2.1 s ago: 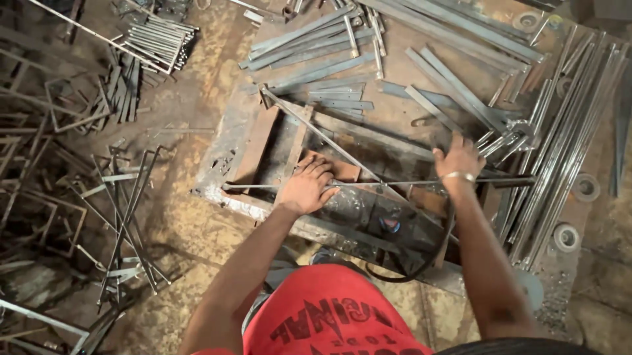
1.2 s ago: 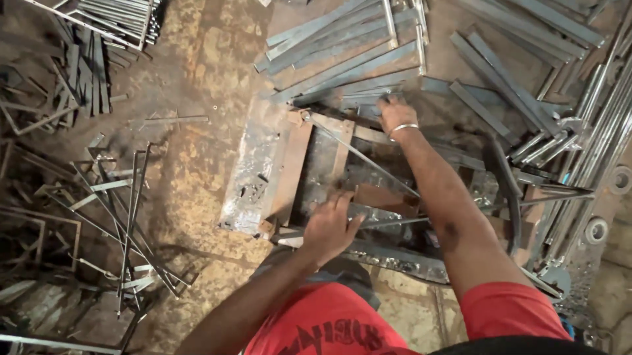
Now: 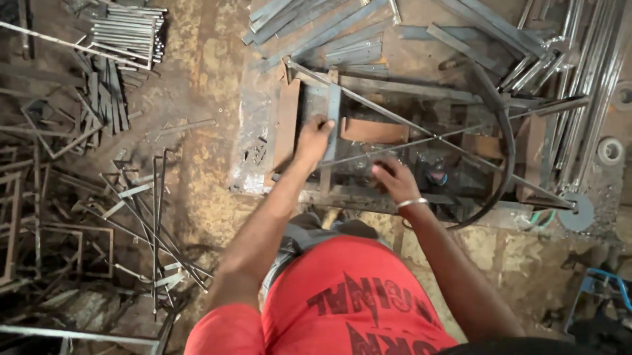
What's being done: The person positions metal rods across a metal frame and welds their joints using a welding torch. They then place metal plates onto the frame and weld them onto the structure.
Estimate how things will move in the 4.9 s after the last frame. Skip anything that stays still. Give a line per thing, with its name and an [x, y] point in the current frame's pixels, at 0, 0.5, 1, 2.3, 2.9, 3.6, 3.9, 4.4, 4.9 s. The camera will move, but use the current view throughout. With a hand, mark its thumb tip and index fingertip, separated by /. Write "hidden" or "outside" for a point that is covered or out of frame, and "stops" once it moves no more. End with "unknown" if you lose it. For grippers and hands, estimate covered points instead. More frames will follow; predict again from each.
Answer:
short flat metal plate with holes: [332, 122] [345, 131] [347, 133] [350, 134] [350, 134] [350, 133] [344, 131] stops
left hand: [331, 123]/[331, 124] [345, 132]/[344, 131] [350, 135]/[348, 137] [354, 133]/[353, 134] [353, 132]/[353, 135] [354, 132]/[353, 135] [349, 131]/[349, 135] stops
right hand: [376, 168]/[373, 164] [370, 188]/[368, 187] [354, 179]/[351, 180] [316, 202]/[322, 180] [309, 189]/[312, 178] [326, 195]/[331, 180] [347, 170]/[342, 176] [343, 167]/[336, 176] [342, 166]/[335, 175]

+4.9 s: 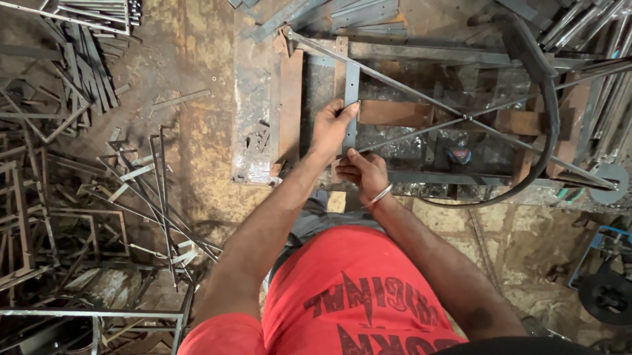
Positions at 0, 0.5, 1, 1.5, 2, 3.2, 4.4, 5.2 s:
short flat metal plate with holes: [351, 106] [350, 107] [347, 102] [343, 94] [340, 87] [340, 98] stops
left hand: [355, 105]/[355, 114] [354, 106]/[354, 115] [352, 102]/[352, 110] [345, 93]/[338, 90] [353, 86]/[338, 96] [355, 92]/[341, 102] [348, 90]/[347, 104] [343, 90]/[351, 95]
right hand: [352, 150]/[345, 160] [369, 70]/[376, 62] [353, 63]/[357, 70] [347, 59]/[351, 64] [345, 53]/[349, 60] [344, 57]/[350, 68] [350, 54]/[353, 67] [351, 60]/[356, 70]

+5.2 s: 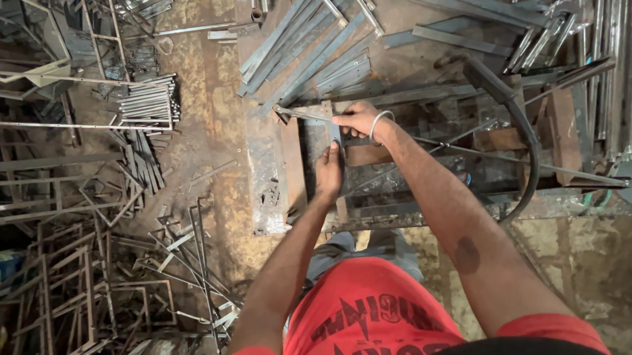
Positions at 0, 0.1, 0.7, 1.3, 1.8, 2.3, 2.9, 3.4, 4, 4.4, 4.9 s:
left hand: [333, 144]/[344, 146] [333, 144]/[344, 146] [343, 144]/[339, 158] [338, 142]/[341, 156] [338, 148]/[338, 156] [342, 145]/[346, 160] [341, 149]/[345, 158] [342, 149]/[343, 157] [354, 148]/[343, 157] stops
right hand: [334, 119]/[341, 126] [334, 120]/[341, 127] [335, 121]/[342, 126] [336, 121]/[343, 126] [350, 204]/[357, 188] [346, 205]/[361, 196] [347, 204]/[362, 199] [350, 201]/[362, 199] [352, 197]/[363, 194] [346, 126]/[355, 116] [335, 123]/[341, 125]

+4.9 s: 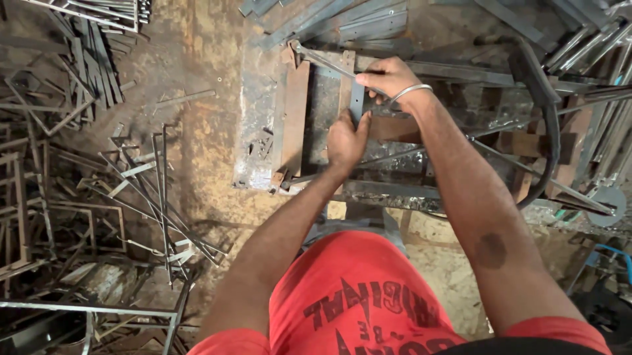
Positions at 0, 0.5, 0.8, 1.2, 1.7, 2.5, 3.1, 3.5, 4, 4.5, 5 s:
welding torch with black cable: [532, 78] [532, 78] [532, 78] [532, 78] [532, 78] [536, 74] [560, 117] [439, 166] [411, 163] stops
right hand: [358, 78]/[362, 82] [353, 79]/[357, 83] [353, 75]/[356, 82] [359, 82]/[360, 85] [356, 81]/[358, 85] [526, 75]/[553, 61] [578, 126]/[543, 131] [441, 175]/[431, 181] [410, 170]/[402, 180] [407, 167]/[399, 176] [407, 166]/[397, 173]

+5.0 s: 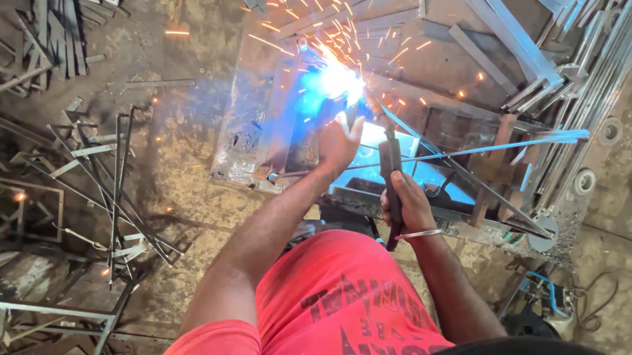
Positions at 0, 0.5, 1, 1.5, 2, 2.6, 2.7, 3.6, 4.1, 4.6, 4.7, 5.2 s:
short flat metal plate with holes: [351, 120] [350, 118] [351, 118] [351, 118] [352, 120] [351, 121] [350, 122] [318, 110] stops
welding torch with black cable: [391, 169] [388, 165] [386, 163] [387, 167] [385, 165] [405, 168] [421, 173] [428, 198] [411, 206] [418, 205] [420, 206] [402, 213]
left hand: [362, 118]/[346, 118] [363, 118]/[347, 127] [363, 119]/[348, 125] [362, 119]/[348, 126] [364, 119]/[352, 127] [364, 119]/[348, 125] [364, 119]/[348, 126] [324, 161]/[307, 151] [315, 161]/[307, 148] [308, 180]/[302, 152] [308, 177]/[300, 150] [306, 166]/[302, 144]
right hand: [398, 173]/[384, 178] [394, 169]/[383, 173] [391, 167]/[381, 170] [394, 172]/[383, 178] [390, 170]/[380, 173] [408, 177]/[400, 173] [422, 182]/[413, 181] [431, 201]/[419, 196] [419, 206]/[408, 201] [426, 209]/[414, 201] [426, 208]/[414, 201] [411, 214]/[399, 209]

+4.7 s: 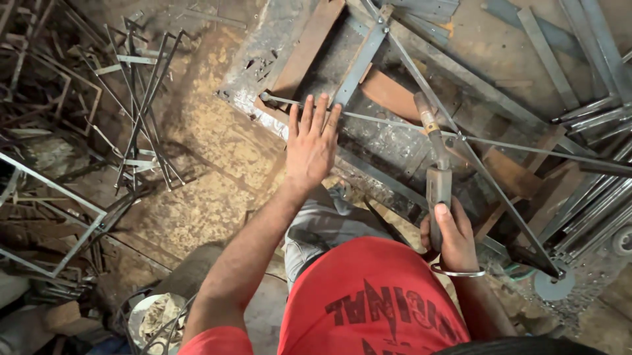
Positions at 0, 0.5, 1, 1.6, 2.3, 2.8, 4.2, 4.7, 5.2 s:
welding torch with black cable: [439, 196] [418, 197] [415, 192] [402, 186] [397, 185] [392, 186] [499, 218] [618, 343] [612, 309]
left hand: [332, 135]/[336, 102] [335, 122]/[339, 98] [337, 132]/[350, 105] [353, 187]/[351, 178] [295, 198]/[292, 192] [272, 204]/[270, 203] [404, 202]/[411, 169] [415, 209]/[428, 178] [415, 206]/[423, 178]
right hand: [442, 205]/[430, 197] [423, 206]/[412, 200] [418, 200]/[408, 200] [409, 195]/[404, 203] [403, 191]/[393, 194] [400, 192]/[395, 202] [508, 226]/[486, 218] outside/[598, 347] [615, 319]/[600, 321]

